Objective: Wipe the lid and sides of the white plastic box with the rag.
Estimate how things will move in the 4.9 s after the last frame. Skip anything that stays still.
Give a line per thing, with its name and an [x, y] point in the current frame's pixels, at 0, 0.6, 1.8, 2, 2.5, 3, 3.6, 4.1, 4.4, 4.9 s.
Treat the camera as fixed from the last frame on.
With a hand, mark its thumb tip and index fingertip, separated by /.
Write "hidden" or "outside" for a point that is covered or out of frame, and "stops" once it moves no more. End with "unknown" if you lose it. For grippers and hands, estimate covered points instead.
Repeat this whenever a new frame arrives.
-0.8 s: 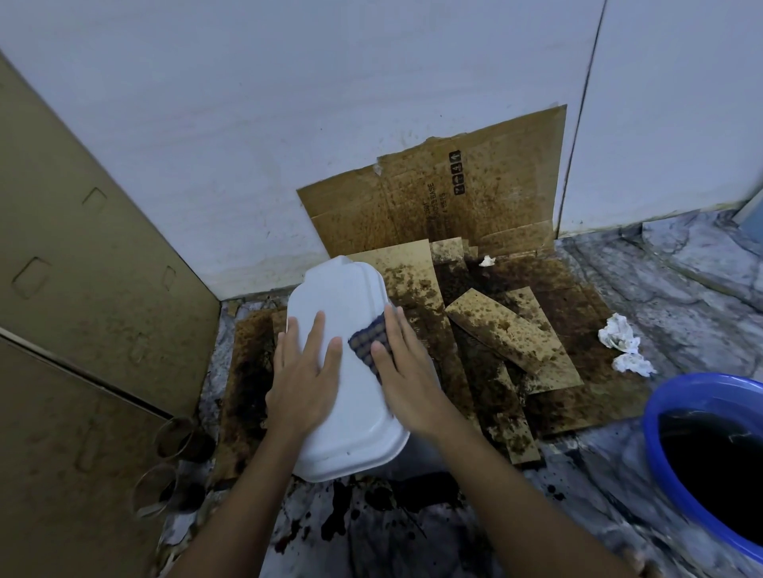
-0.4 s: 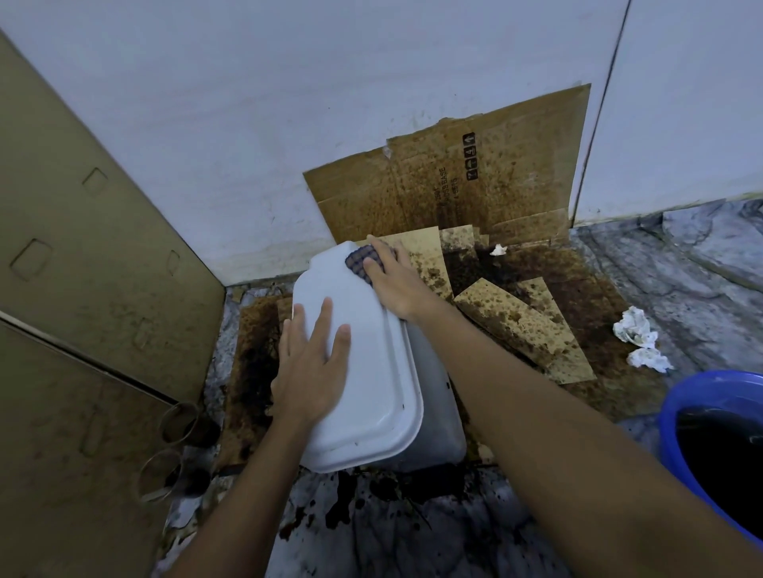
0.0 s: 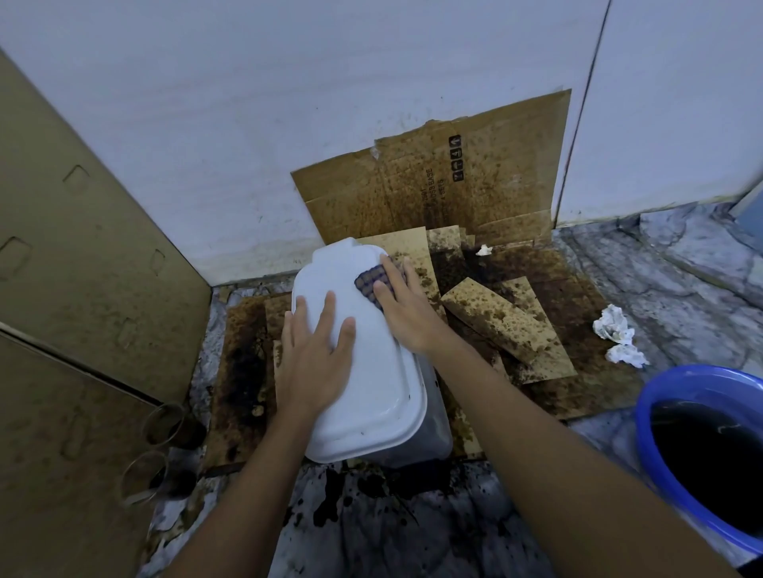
checkered rag: [376, 284] [372, 378] [363, 331] [357, 334] [352, 349] [373, 374] [401, 383] [337, 327] [340, 300] [400, 335]
white plastic box with lid: [364, 356] [351, 361] [339, 362] [339, 363] [342, 363] [339, 367] [332, 364] [335, 365] [329, 362] [336, 358]
left hand: [349, 319]/[330, 290] [331, 323]/[313, 296] [318, 328]/[304, 300] [310, 328]/[297, 304] [328, 336]/[311, 300] [315, 347]/[295, 309] [314, 345]/[299, 307] [314, 345]/[298, 307] [311, 345]/[295, 308] [315, 342]/[303, 304]
right hand: [374, 278]/[381, 254] [370, 385]/[381, 337] [363, 327]/[378, 291] [360, 331]/[374, 296] [356, 350]/[359, 322] [378, 379]/[381, 351] [407, 380]/[411, 361] [341, 333]/[345, 302] [346, 304]/[348, 281] [404, 332]/[405, 322]

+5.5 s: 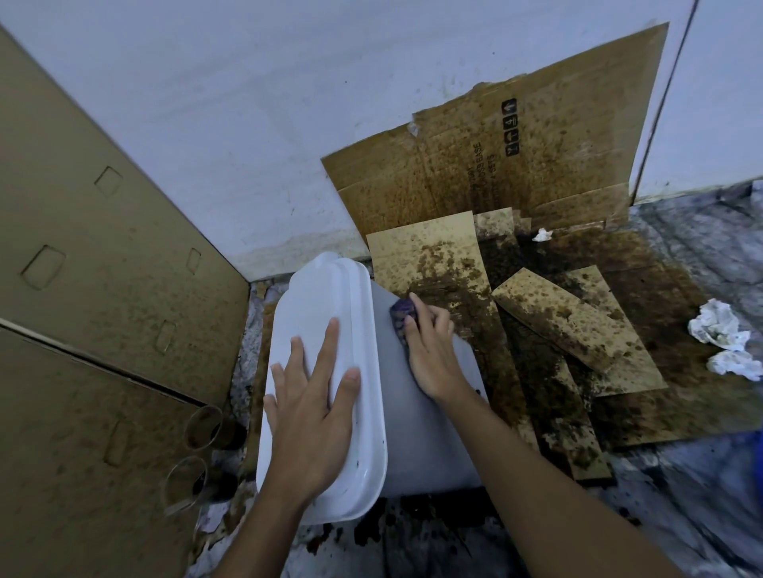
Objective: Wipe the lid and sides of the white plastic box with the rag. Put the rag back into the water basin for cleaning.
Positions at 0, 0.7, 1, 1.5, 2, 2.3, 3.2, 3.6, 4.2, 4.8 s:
checkered rag: [403, 316] [413, 306] [405, 323] [456, 322] [469, 339] [485, 351] hidden hidden outside outside
white plastic box with lid: [364, 391] [377, 388] [391, 382] [441, 372] [444, 366] stops
left hand: [359, 361]/[337, 318] [385, 351]/[367, 307] [395, 351]/[377, 307] [408, 360]/[403, 319] [454, 326]/[445, 289] [424, 320]/[432, 319] unknown
right hand: [408, 316]/[410, 295] [424, 272]/[414, 242] [408, 292]/[412, 260] [447, 310]/[470, 265] [486, 319]/[482, 272] [474, 327]/[479, 278] unknown

